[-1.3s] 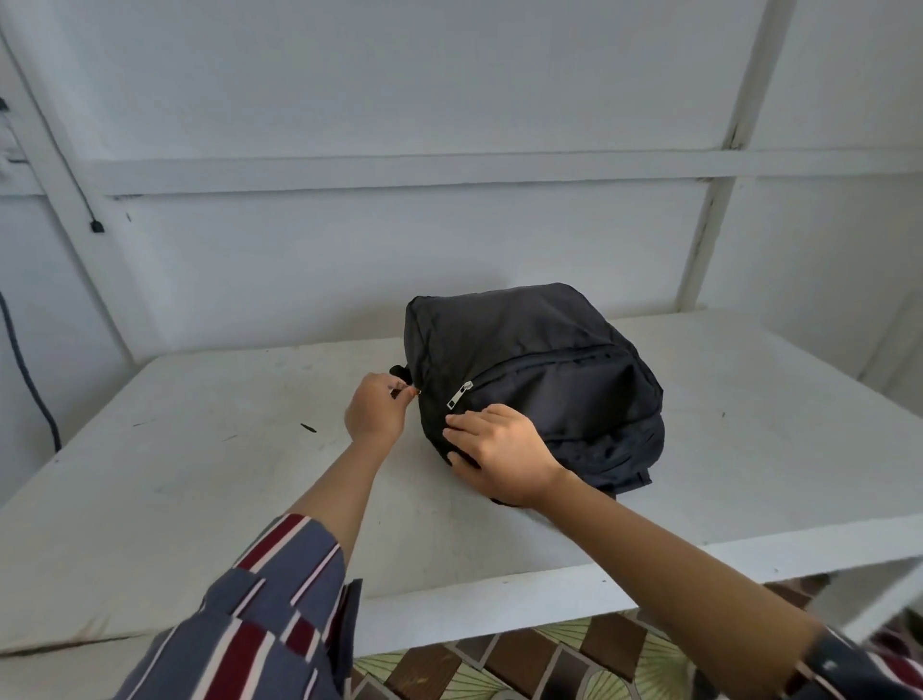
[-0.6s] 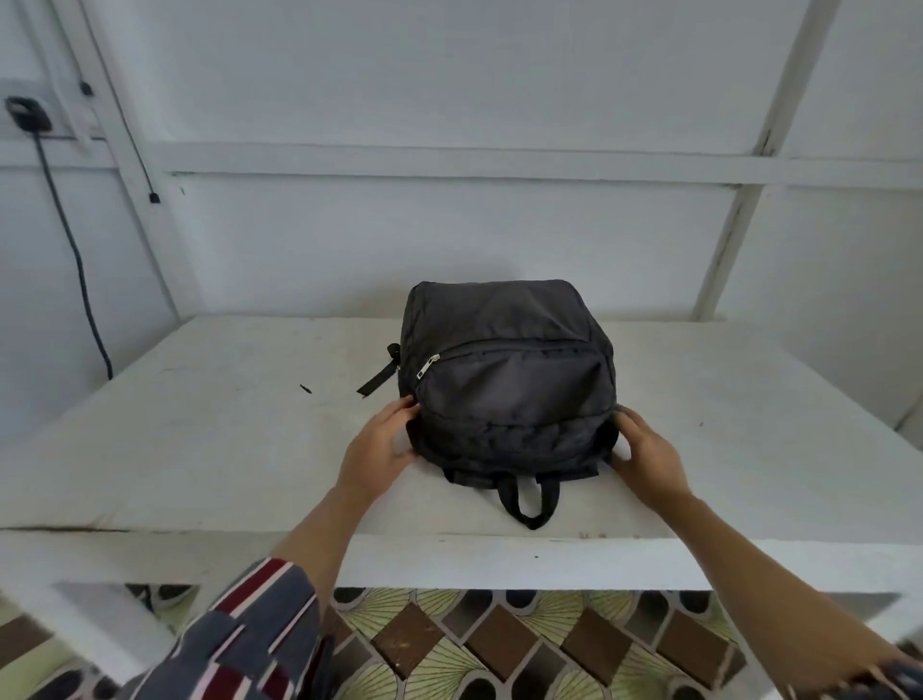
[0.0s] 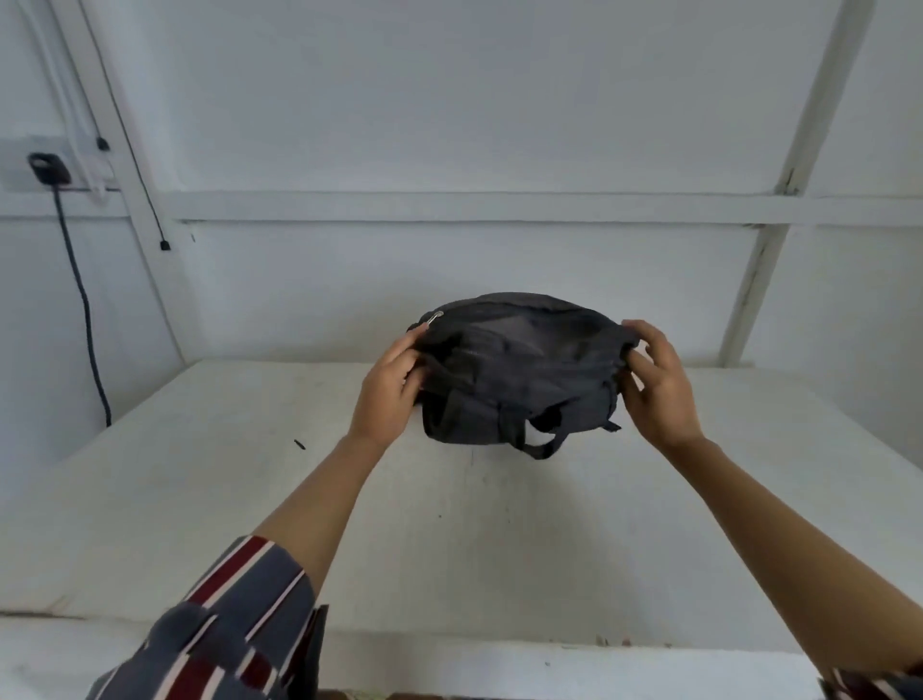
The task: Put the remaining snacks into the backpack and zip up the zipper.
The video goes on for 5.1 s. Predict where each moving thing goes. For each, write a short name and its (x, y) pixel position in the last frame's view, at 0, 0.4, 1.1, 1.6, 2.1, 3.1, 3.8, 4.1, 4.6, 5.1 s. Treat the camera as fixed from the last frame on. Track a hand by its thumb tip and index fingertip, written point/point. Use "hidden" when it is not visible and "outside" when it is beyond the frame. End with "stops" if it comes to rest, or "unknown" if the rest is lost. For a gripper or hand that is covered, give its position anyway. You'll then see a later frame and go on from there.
black backpack: (522, 368) (507, 271) (507, 257) (505, 271) stops
left hand: (420, 363)/(431, 349) (432, 205)/(431, 229) (436, 185)/(444, 204) (434, 168)/(441, 189) (452, 168)/(452, 176) (438, 234)/(407, 228) (472, 379)/(437, 303) (480, 372)/(436, 302) (454, 170)/(435, 149) (469, 146)/(472, 166)
right hand: (618, 361)/(611, 356) (609, 210)/(595, 219) (598, 184)/(589, 201) (594, 167)/(585, 182) (567, 181)/(569, 174) (569, 235)/(605, 205) (548, 395)/(566, 325) (543, 392)/(563, 318) (564, 175)/(586, 156) (556, 150)/(559, 171)

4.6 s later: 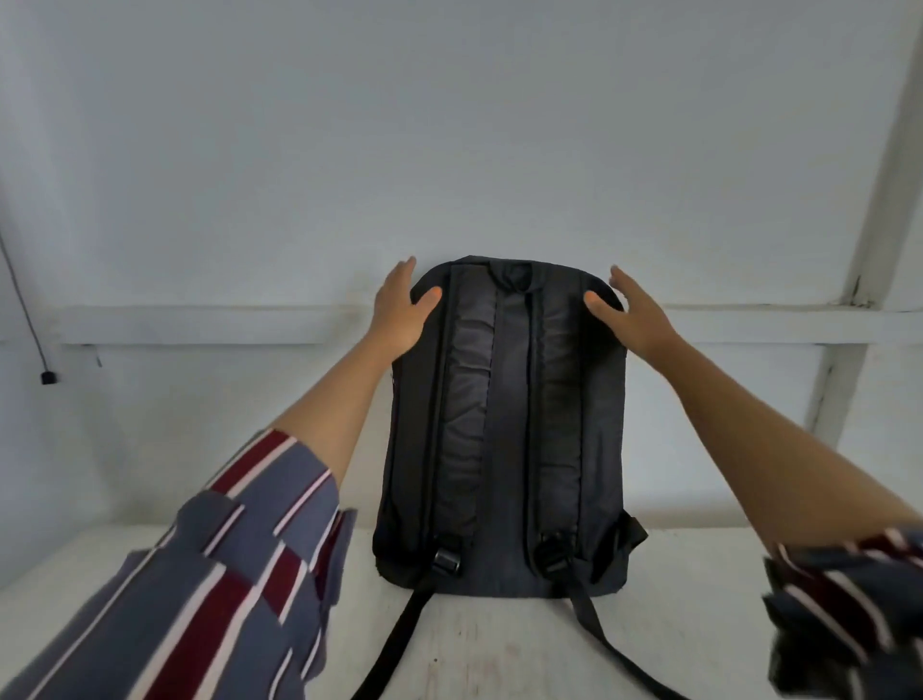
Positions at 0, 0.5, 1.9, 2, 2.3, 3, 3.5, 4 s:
left hand: (438, 287)/(412, 258) (457, 258)/(462, 278) (440, 373)/(444, 319) (430, 393)/(423, 338) (450, 454)/(433, 373) (487, 450)/(470, 357) (489, 430)/(472, 349) (500, 451)/(482, 386)
right hand: (587, 294)/(610, 267) (572, 261)/(575, 285) (576, 379)/(575, 318) (590, 398)/(602, 328) (577, 458)/(595, 380) (515, 454)/(537, 380) (519, 441)/(539, 372) (535, 418)/(548, 381)

